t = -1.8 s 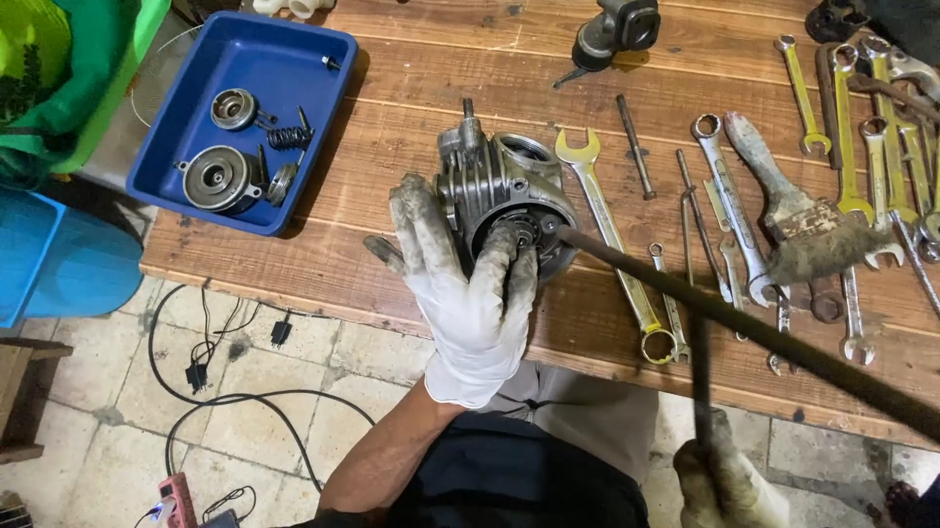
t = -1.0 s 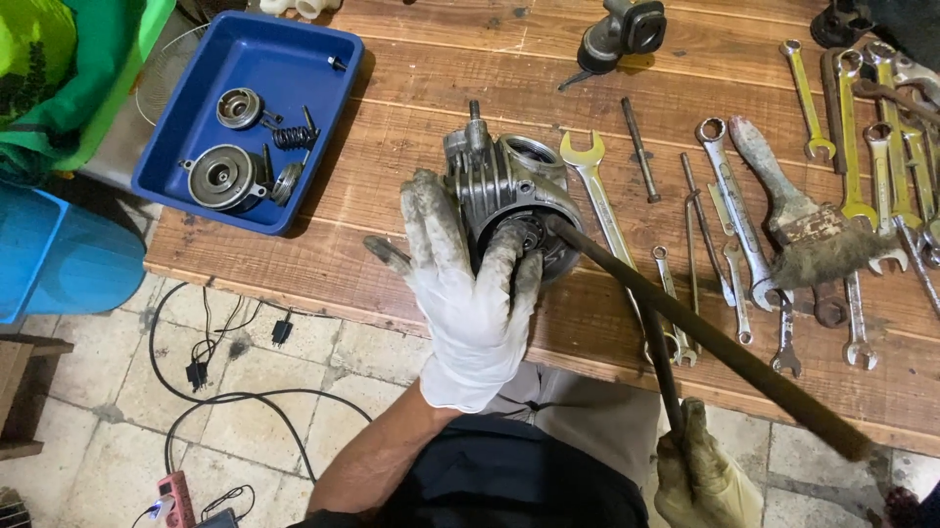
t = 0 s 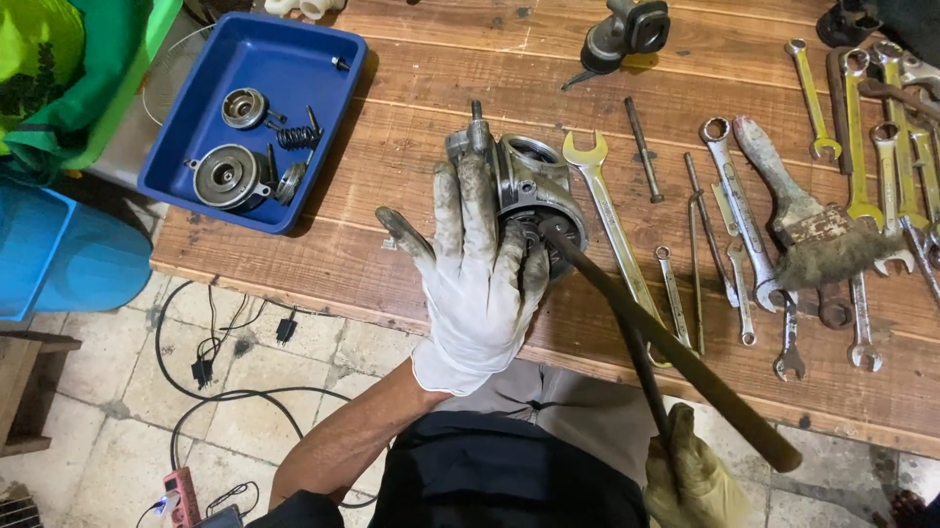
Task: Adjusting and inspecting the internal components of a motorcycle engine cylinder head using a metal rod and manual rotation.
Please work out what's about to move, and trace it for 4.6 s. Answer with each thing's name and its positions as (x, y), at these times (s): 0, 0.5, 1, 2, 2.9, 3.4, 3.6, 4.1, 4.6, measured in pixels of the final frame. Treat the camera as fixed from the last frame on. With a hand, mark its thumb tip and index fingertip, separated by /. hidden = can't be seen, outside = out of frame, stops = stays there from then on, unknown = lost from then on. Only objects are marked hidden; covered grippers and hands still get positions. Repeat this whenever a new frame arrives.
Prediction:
dark metal T-handle socket wrench: (637, 352) (638, 359) (639, 355) (653, 379) (635, 360) (639, 351) (633, 359) (635, 358) (637, 365)
left hand: (541, 246)/(525, 236) (533, 244)/(525, 230) (534, 243)/(523, 227) (512, 235)/(507, 240) (506, 245)/(414, 173) (503, 240)/(454, 175) stops
right hand: (657, 459)/(682, 407) (660, 453)/(690, 409) (662, 449)/(692, 405) (663, 467)/(700, 427) (662, 450)/(687, 410) (664, 449)/(691, 412) (659, 449)/(682, 417) (660, 452)/(682, 419) (674, 461)/(690, 423)

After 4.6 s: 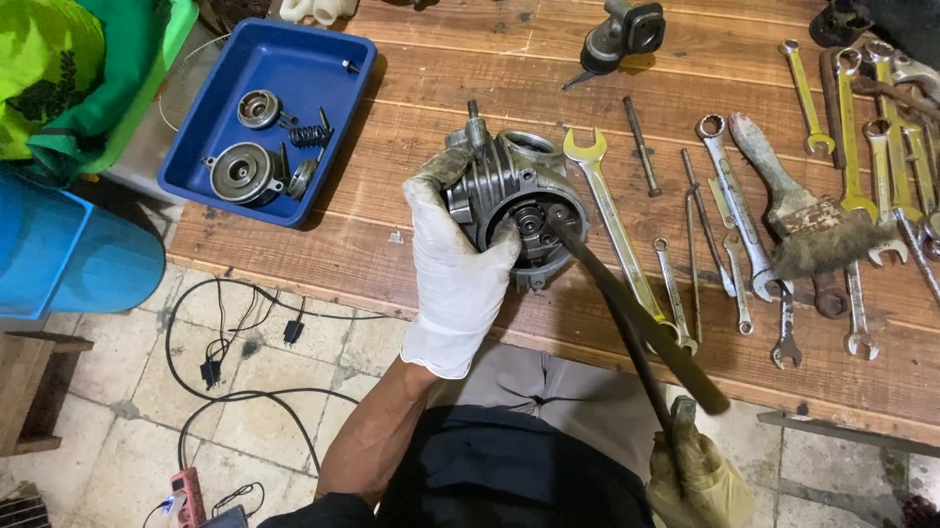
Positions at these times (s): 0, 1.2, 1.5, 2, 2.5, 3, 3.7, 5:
right hand: (673, 447)/(687, 407) (680, 432)/(680, 415) (650, 449)/(676, 417) (667, 429)/(660, 415) (663, 435)/(678, 408) (666, 438)/(684, 398) (664, 431)/(676, 406) (682, 424)/(688, 402)

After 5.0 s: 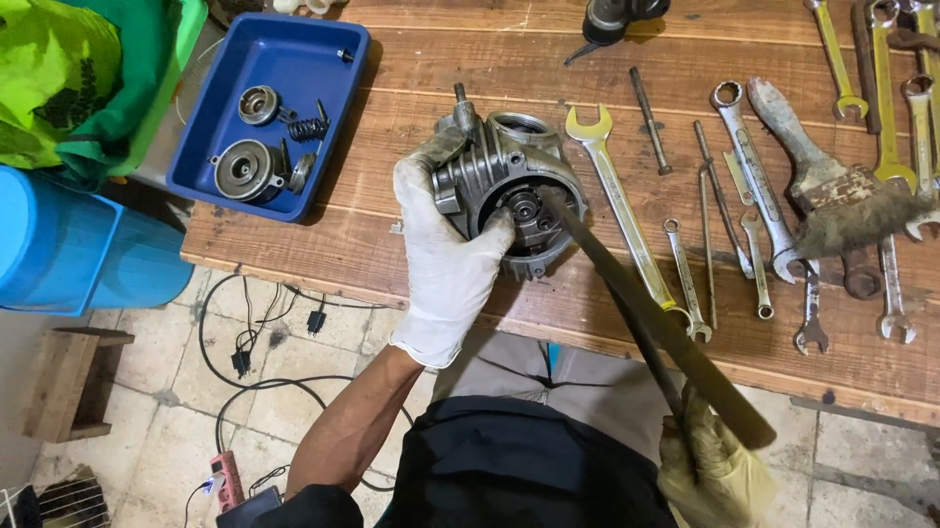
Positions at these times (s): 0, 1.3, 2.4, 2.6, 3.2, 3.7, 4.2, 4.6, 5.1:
grey metal engine cylinder head: (510, 183) (529, 183) (530, 193) (528, 189) (517, 186) (505, 181) (507, 182) (504, 183) (520, 185)
dark metal T-handle socket wrench: (646, 345) (637, 345) (785, 137) (806, 112) (825, 115) stops
left hand: (500, 220)/(452, 145) (516, 204)/(495, 136) (525, 234)/(503, 131) (518, 229)/(498, 130) (503, 224)/(493, 127) (474, 204)/(465, 118) (478, 203)/(468, 123) (396, 114)/(407, 77) (444, 92)/(464, 138)
right hand: (699, 412)/(705, 390) (678, 420)/(691, 408) (821, 314)/(842, 277) (861, 273)/(857, 244) (779, 235)/(808, 191) (509, 260)/(538, 209) (508, 259)/(543, 220) (490, 281)/(559, 194) (491, 269)/(564, 198)

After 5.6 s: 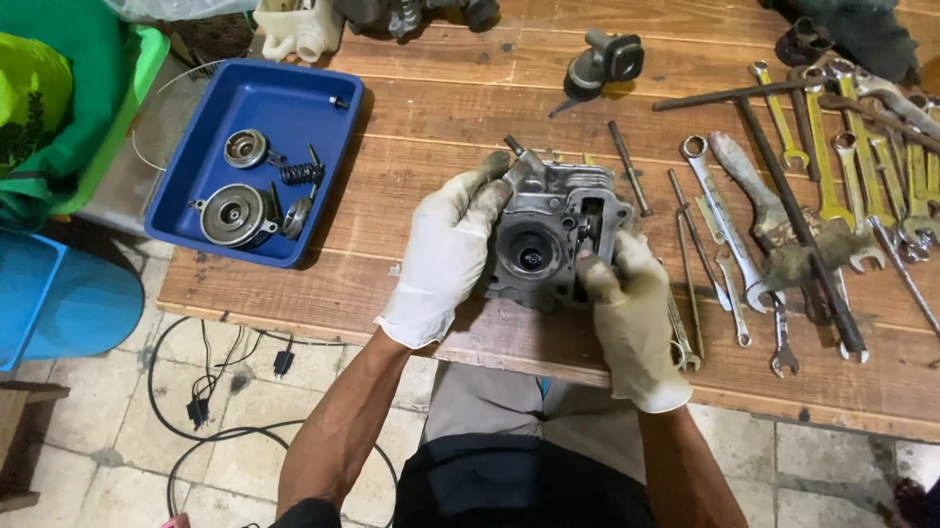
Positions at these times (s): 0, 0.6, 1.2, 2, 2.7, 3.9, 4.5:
grey metal engine cylinder head: (551, 230) (555, 221) (558, 228) (579, 245) (578, 246) (556, 236) (560, 252)
left hand: (515, 185)/(517, 159) (497, 199)/(497, 168) (504, 204)/(507, 171) (527, 222)/(529, 182) (523, 228)/(525, 190) (503, 199)/(510, 171) (502, 230)/(514, 186)
right hand: (586, 262)/(594, 235) (596, 234)/(608, 199) (574, 261)/(589, 204) (600, 264)/(601, 235) (600, 269)/(613, 217) (550, 293)/(592, 231) (556, 309)/(586, 263)

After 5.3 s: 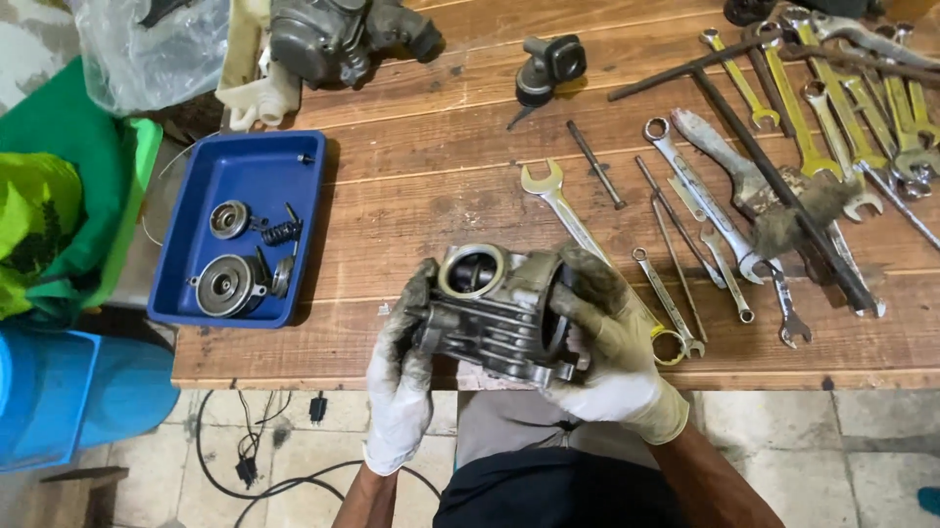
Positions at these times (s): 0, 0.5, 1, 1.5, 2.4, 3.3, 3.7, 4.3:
grey metal engine cylinder head: (493, 314) (501, 336) (486, 366) (481, 371) (454, 320) (474, 322) (507, 290) (484, 293)
left hand: (425, 346)/(419, 302) (461, 364)/(429, 292) (460, 426)/(415, 346) (457, 429)/(413, 359) (362, 309)/(395, 287) (406, 243)/(420, 256) (442, 221)/(447, 246) (448, 265)/(429, 221)
right hand: (533, 369)/(556, 293) (536, 354)/(533, 308) (522, 388)/(524, 318) (507, 397)/(515, 330) (492, 425)/(531, 271) (479, 420)/(568, 278) (508, 373)/(601, 251) (509, 360)/(582, 270)

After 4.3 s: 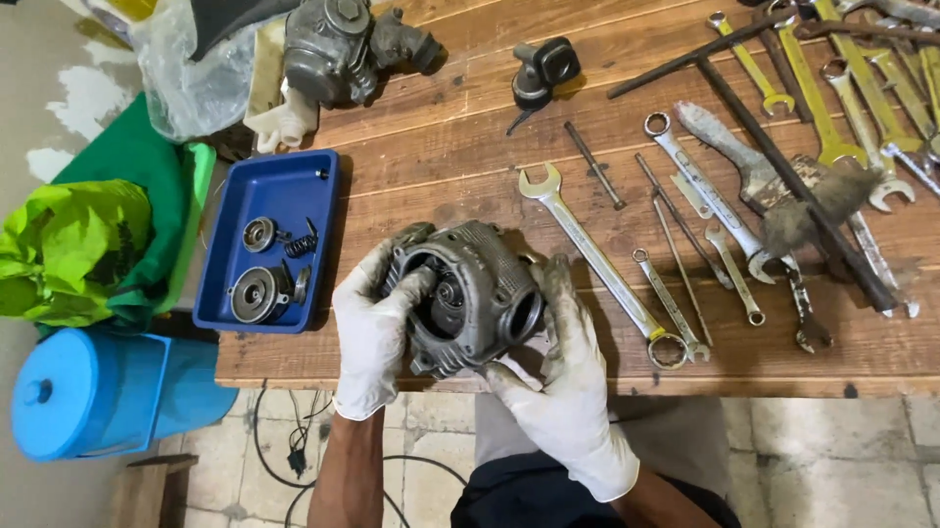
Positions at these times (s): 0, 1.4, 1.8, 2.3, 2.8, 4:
grey metal engine cylinder head: (464, 298) (476, 283) (472, 273) (446, 261) (452, 286) (459, 269)
left hand: (430, 272)/(413, 230) (423, 279)/(410, 249) (448, 295)/(414, 234) (456, 307)/(396, 255) (439, 353)/(393, 276) (430, 308)/(389, 260)
right hand: (491, 362)/(557, 274) (464, 327)/(523, 234) (478, 292)/(516, 206) (451, 255)/(466, 195) (501, 255)/(504, 223) (477, 320)/(513, 223)

